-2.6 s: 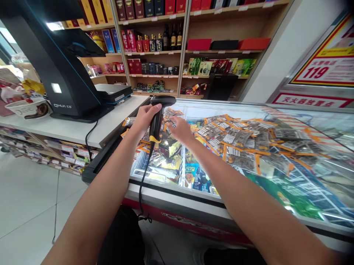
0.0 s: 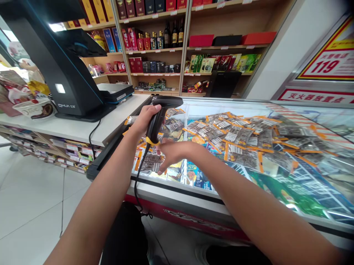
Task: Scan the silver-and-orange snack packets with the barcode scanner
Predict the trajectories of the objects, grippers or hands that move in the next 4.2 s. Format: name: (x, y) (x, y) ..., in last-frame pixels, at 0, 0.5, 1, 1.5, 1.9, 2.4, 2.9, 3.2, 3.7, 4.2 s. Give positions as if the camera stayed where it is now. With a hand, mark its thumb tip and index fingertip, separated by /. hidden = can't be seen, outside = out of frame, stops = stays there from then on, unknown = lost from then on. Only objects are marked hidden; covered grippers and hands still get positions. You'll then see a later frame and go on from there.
black barcode scanner: (158, 116) (160, 122) (164, 130) (157, 116) (157, 116) (154, 112) (158, 117) (162, 120) (162, 120) (158, 113)
silver-and-orange snack packet: (152, 162) (180, 123) hidden hidden hidden hidden hidden hidden hidden hidden
silver-and-orange snack packet: hidden hidden hidden hidden hidden (171, 113) (176, 112) (186, 111) (186, 113) hidden
left hand: (162, 103)/(163, 118) (167, 114)/(165, 122) (172, 126)/(164, 130) (161, 106)/(162, 116) (162, 105)/(163, 116) (157, 100)/(159, 112) (163, 105)/(163, 116) (168, 111)/(166, 120) (169, 111)/(167, 119) (161, 102)/(161, 113)
right hand: (160, 174)/(157, 156) (180, 119)/(181, 118) unknown

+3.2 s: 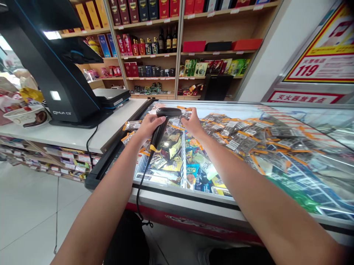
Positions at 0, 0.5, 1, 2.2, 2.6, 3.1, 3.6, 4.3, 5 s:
black barcode scanner: (161, 126) (161, 126) (157, 120) (165, 130) (163, 128) (151, 117) (153, 119) (158, 127) (153, 121)
silver-and-orange snack packet: hidden hidden (172, 119) (187, 123) (185, 129) hidden hidden hidden hidden
left hand: (167, 117)/(165, 126) (168, 117)/(166, 125) (160, 109)/(160, 119) (172, 123)/(169, 129) (169, 119)/(167, 126) (151, 107)/(154, 117) (155, 108)/(155, 119) (164, 118)/(163, 125) (156, 111)/(157, 120)
right hand: (182, 119)/(185, 111) (184, 119)/(188, 112) (175, 116)/(181, 113) (193, 116)/(189, 114) (189, 121)/(191, 112) (188, 130)/(193, 127) (150, 142)/(159, 137) (181, 126)/(183, 122) (194, 123)/(198, 116)

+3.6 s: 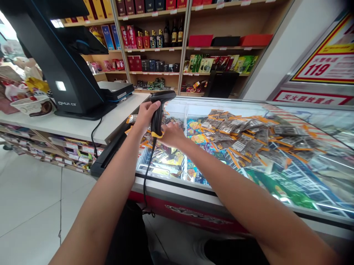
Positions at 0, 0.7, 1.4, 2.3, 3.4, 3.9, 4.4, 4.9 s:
black barcode scanner: (158, 112) (162, 120) (158, 113) (159, 115) hidden (150, 109) (160, 122) (162, 130)
silver-and-orange snack packet: hidden hidden hidden hidden hidden hidden (181, 122) (188, 118)
left hand: (160, 100)/(160, 111) (169, 110)/(167, 118) (162, 103)/(162, 113) (163, 105)/(162, 115) unknown
right hand: (153, 135)/(162, 130) (185, 121)/(187, 117) (197, 118)/(202, 111) (165, 134)/(169, 118) (177, 118)/(181, 111) unknown

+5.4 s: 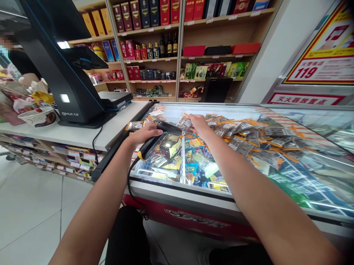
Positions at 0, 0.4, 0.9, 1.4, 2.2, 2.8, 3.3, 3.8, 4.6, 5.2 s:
black barcode scanner: (156, 136) (118, 140) (118, 144) (121, 150) (120, 147) (120, 146) (120, 146) (120, 147) (119, 146) (116, 143)
silver-and-orange snack packet: hidden hidden (148, 125) (151, 131) (149, 132) hidden hidden hidden hidden hidden
silver-and-orange snack packet: hidden hidden hidden hidden hidden (150, 125) (147, 124) (151, 133) (147, 131) (150, 129)
left hand: (163, 132)/(156, 136) (116, 131)/(121, 139) (118, 136)/(122, 143) (126, 144)/(123, 149) (121, 139)/(124, 146) (121, 138)/(123, 144) (121, 138)/(123, 144) (123, 141)/(123, 146) (117, 136)/(125, 148) (112, 133)/(122, 146)
right hand: (187, 116)/(187, 120) (171, 124)/(172, 122) (137, 137)/(149, 133) (151, 126)/(154, 129) (151, 128)/(151, 133) (155, 126)/(156, 120) (147, 131)/(149, 131) (157, 128)/(150, 128) (152, 125)/(145, 127) (157, 123)/(150, 124)

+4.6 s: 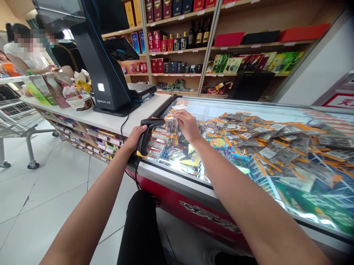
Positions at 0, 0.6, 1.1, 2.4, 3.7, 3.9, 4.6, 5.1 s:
left hand: (145, 125)/(150, 137) (142, 121)/(149, 134) (144, 122)/(149, 132) (149, 131)/(146, 134) (152, 133)/(149, 135) (153, 134)/(151, 138) unknown
right hand: (178, 118)/(171, 119) (182, 117)/(176, 117) (197, 107)/(189, 105) (179, 119)/(177, 113) (185, 118)/(185, 110) (186, 117)/(183, 113) (180, 118)/(184, 110) (176, 119)/(177, 111)

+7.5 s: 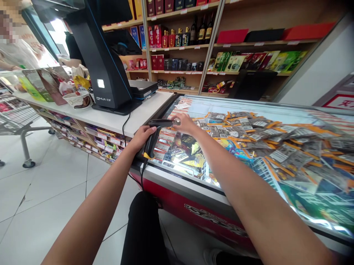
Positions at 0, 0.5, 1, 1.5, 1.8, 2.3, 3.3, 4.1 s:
black barcode scanner: (153, 134) (154, 136) (171, 144) (207, 148) (205, 158) (205, 158) (293, 125) (259, 144)
silver-and-orange snack packet: (175, 122) (198, 125) hidden hidden hidden hidden hidden hidden
left hand: (157, 127)/(153, 135) (158, 129)/(155, 136) (176, 135)/(170, 143) (209, 149)/(194, 148) (204, 140)/(180, 107) (184, 160)/(176, 126) (216, 157)/(206, 142) (198, 123)/(196, 117)
right hand: (174, 126)/(171, 121) (197, 128)/(199, 121) (223, 144)/(225, 134) (243, 155)/(253, 129) (299, 179)/(330, 139) (288, 172)/(266, 166) (288, 117)/(272, 124) (250, 140)/(243, 147)

